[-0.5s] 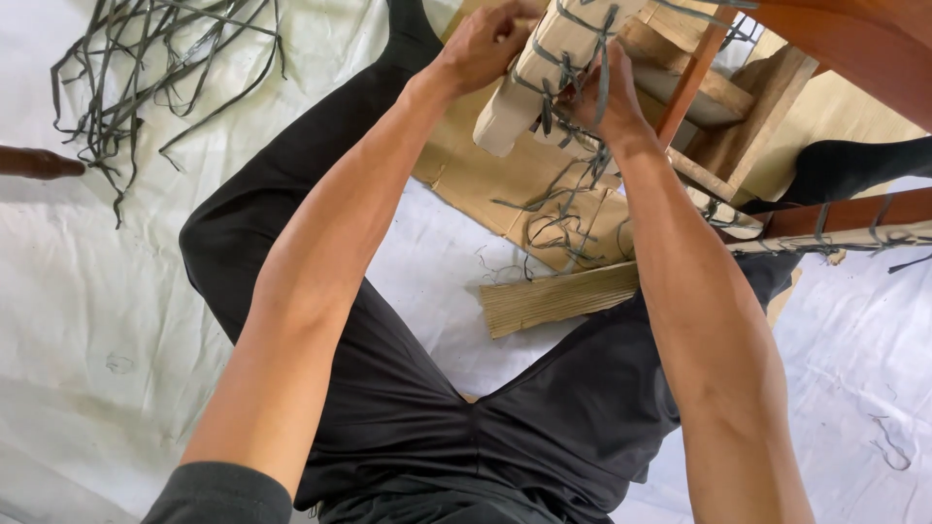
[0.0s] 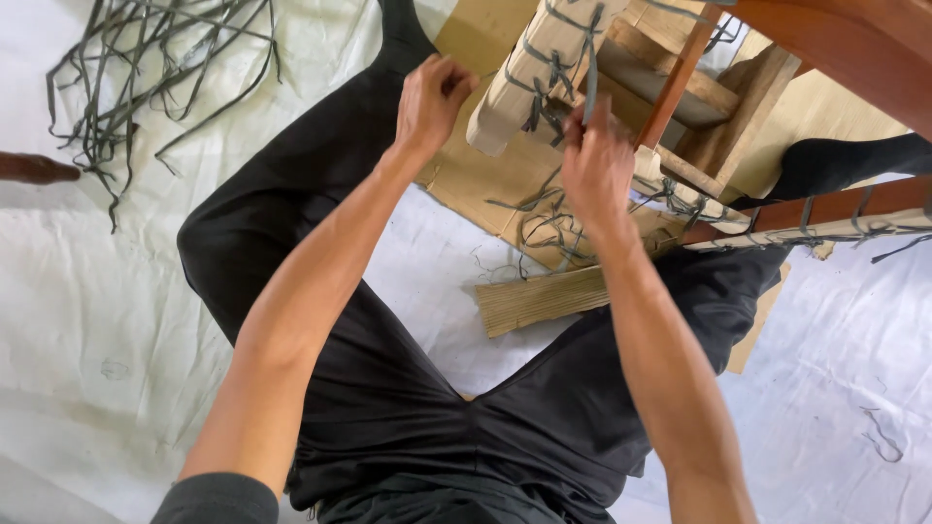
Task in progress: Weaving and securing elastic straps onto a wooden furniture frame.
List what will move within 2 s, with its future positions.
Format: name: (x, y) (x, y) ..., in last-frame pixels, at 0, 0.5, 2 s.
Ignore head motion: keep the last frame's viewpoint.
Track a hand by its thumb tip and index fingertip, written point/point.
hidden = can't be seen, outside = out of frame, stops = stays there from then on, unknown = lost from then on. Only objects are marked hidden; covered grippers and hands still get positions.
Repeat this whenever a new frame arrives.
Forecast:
dark grey elastic strap: (559, 122) (508, 171) (505, 161)
left hand: (478, 78)/(469, 85) (463, 134)/(463, 147) (500, 149)/(505, 150)
right hand: (572, 116)/(580, 112) (516, 199)/(512, 167) (515, 160)/(497, 157)

